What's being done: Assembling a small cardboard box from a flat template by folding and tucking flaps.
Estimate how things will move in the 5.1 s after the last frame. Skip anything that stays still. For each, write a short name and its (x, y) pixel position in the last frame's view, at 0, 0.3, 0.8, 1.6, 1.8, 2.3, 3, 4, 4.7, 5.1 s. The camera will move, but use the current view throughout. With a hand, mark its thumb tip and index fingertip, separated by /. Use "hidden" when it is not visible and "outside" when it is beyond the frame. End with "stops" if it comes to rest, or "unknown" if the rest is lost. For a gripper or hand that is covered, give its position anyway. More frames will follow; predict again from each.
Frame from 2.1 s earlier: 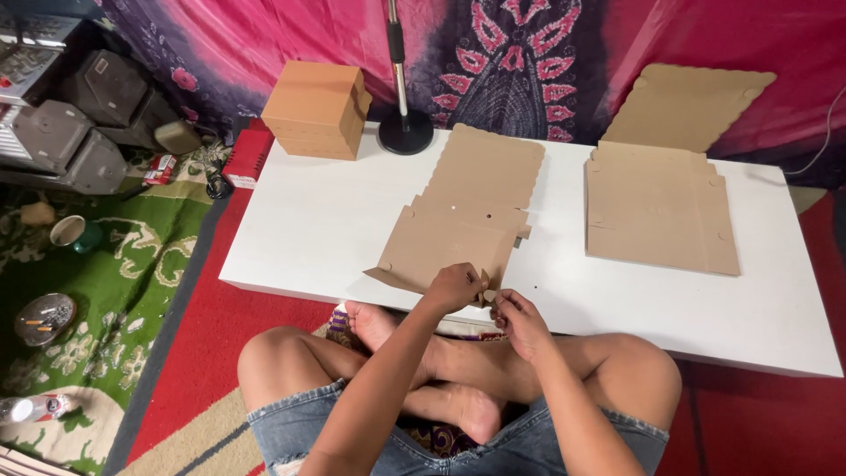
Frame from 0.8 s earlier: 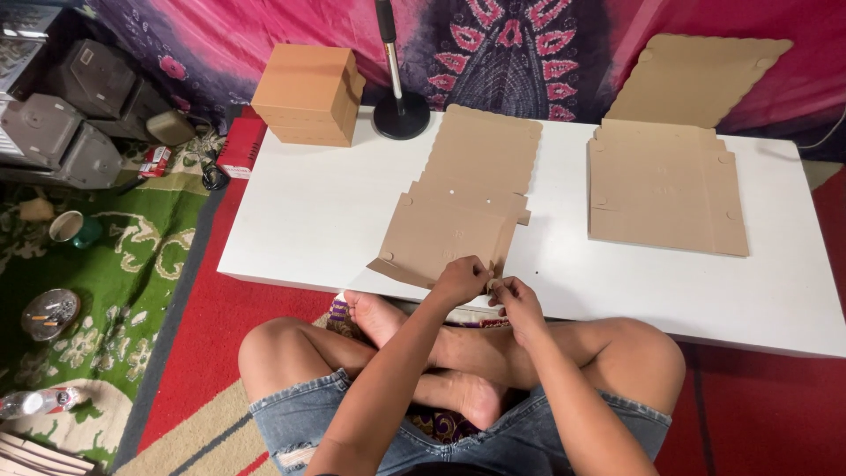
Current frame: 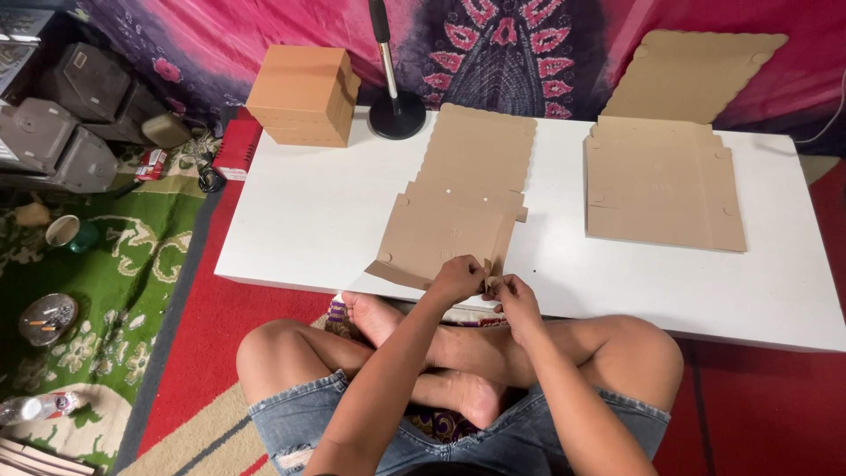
brown cardboard box template with scalloped lid: (463, 200) (462, 199) (463, 198) (464, 204) (462, 202) (468, 201) (480, 210) (487, 212) stops
left hand: (485, 272)/(483, 277) (484, 269)/(484, 271) (481, 278)/(489, 272) (392, 275)/(402, 267) (382, 275)/(397, 266) (410, 295)/(409, 285) (418, 287)/(412, 275) (457, 290)/(457, 291) stops
right hand: (493, 280)/(490, 285) (491, 279)/(488, 287) (498, 281)/(492, 282) (513, 281)/(521, 262) (505, 311)/(523, 286) (517, 285)/(528, 281) (456, 295)/(460, 300) (471, 283)/(473, 281) (477, 282)/(477, 279) (469, 288)/(467, 281)

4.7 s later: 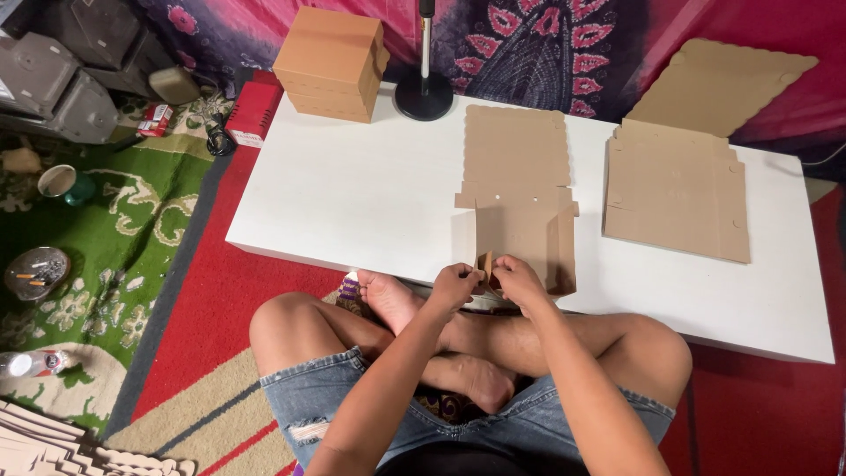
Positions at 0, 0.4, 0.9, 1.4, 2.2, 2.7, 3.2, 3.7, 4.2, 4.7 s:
left hand: (482, 274)/(482, 279) (479, 270)/(481, 279) (478, 271)/(483, 274) (485, 290)/(474, 278) (477, 290)/(470, 282) (478, 290)/(468, 273) (472, 280)/(469, 267) (463, 282)/(463, 272) (425, 246)/(421, 249) (505, 273)/(502, 267)
right hand: (498, 269)/(496, 267) (490, 275)/(487, 269) (488, 269)/(486, 268) (488, 268)/(485, 264) (489, 270)/(486, 266) (546, 275)/(528, 252) (554, 294)/(565, 289) (549, 290)/(559, 302) (557, 270)/(553, 288) (561, 267)/(556, 281)

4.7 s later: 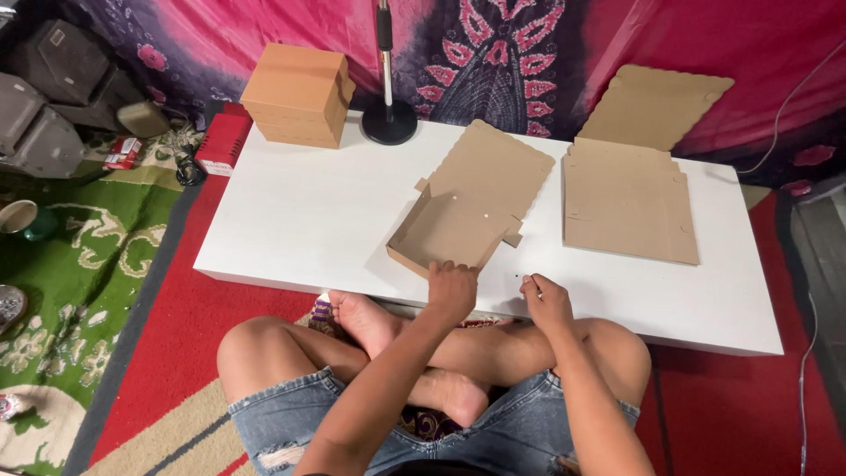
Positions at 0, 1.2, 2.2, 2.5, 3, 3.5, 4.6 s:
brown cardboard box template with scalloped lid: (472, 205) (449, 308) (456, 212) stops
left hand: (473, 285)/(470, 279) (351, 342)/(351, 339) (414, 290)/(400, 276) (425, 309)/(425, 282) (486, 320)/(473, 309) (475, 284)/(471, 289) (473, 290)/(480, 284)
right hand: (526, 277)/(522, 290) (538, 287)/(537, 277) (493, 293)/(494, 289) (487, 294)/(484, 294) (487, 293)/(490, 299) (487, 288)/(486, 291) (483, 289)/(476, 292)

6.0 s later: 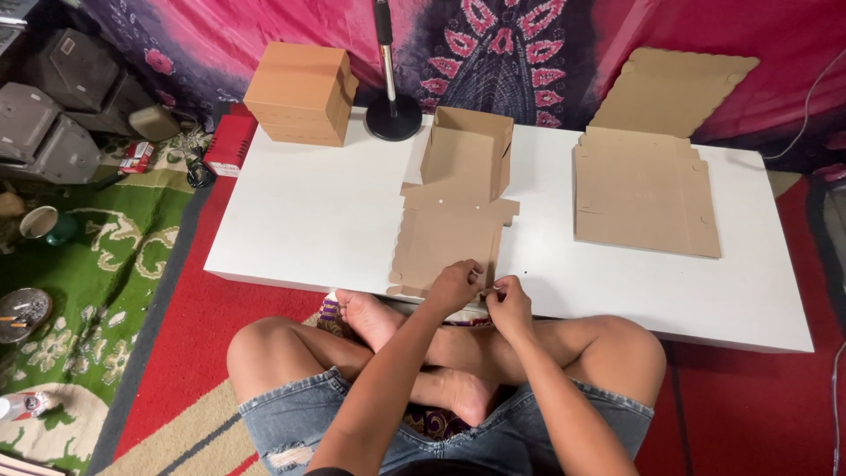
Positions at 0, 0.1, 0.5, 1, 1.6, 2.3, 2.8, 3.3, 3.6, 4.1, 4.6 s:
brown cardboard box template with scalloped lid: (457, 206) (462, 204) (472, 203) (469, 196) (472, 201) stops
left hand: (479, 287)/(480, 275) (464, 277)/(466, 267) (407, 289)/(427, 273) (417, 287)/(428, 271) (435, 282)/(438, 282) (448, 288)/(447, 287) (448, 289)/(447, 288) (450, 285)/(450, 287) (448, 287)/(452, 289) (446, 290)/(442, 290) (451, 304)/(451, 286)
right hand: (491, 294)/(495, 287) (506, 287)/(511, 278) (525, 278)/(533, 270) (443, 302)/(441, 292) (458, 287)/(459, 291) (464, 287)/(462, 288) (462, 284)/(461, 287) (462, 282)/(459, 283) (460, 289)/(458, 282) (458, 286)/(457, 284) (550, 282)/(547, 271)

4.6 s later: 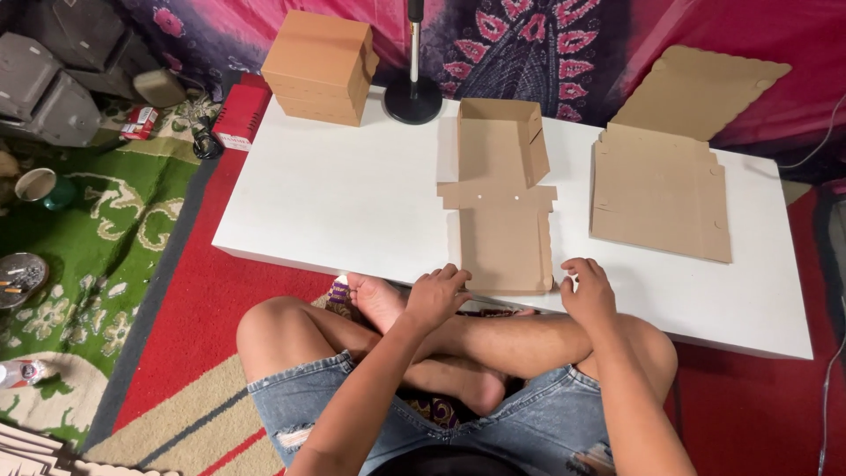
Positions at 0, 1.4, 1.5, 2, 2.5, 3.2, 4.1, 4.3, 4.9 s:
brown cardboard box template with scalloped lid: (498, 197) (481, 213) (482, 214) (445, 206) (445, 206) (446, 207) (451, 211) (448, 213) (475, 209)
left hand: (467, 296)/(467, 278) (438, 258)/(403, 248) (434, 258)/(392, 248) (337, 263)/(314, 251) (352, 265)/(339, 246) (399, 283)/(403, 284) (450, 295)/(452, 259) (469, 297)/(475, 270) (438, 289)/(451, 281)
right hand: (567, 280)/(566, 269) (480, 308)/(494, 318) (500, 291)/(506, 305) (535, 269)/(532, 270) (522, 280)/(519, 273) (521, 281)/(518, 272) (536, 269)/(535, 254) (519, 284)/(506, 283) (544, 289)/(537, 258)

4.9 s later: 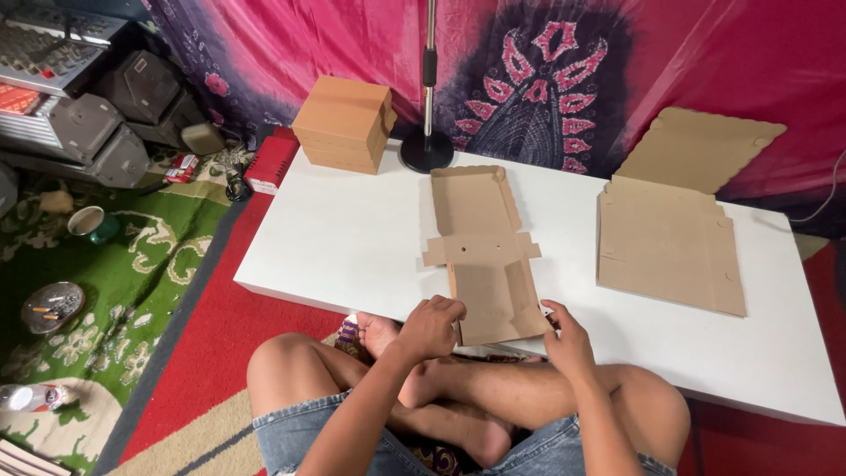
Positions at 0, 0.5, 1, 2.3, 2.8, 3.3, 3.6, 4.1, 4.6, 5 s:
brown cardboard box template with scalloped lid: (482, 253) (498, 242) (483, 249) (489, 254) (486, 255) (486, 259) (483, 261) (487, 264) (486, 262) (490, 270)
left hand: (445, 329)/(458, 322) (453, 319)/(443, 307) (423, 328)/(423, 321) (433, 248)/(427, 241) (434, 251)/(431, 244) (431, 258)/(431, 253) (440, 248)/(430, 241) (438, 244)/(435, 241) (454, 254)/(455, 248) (455, 273)/(453, 271)
right hand: (551, 333)/(543, 302) (526, 331)/(540, 318) (543, 339)/(539, 333) (537, 253)/(535, 245) (535, 250)/(534, 246) (530, 249)/(526, 252) (523, 243)/(521, 245) (538, 251)/(540, 248) (521, 253)/(522, 249) (530, 272)/(530, 277)

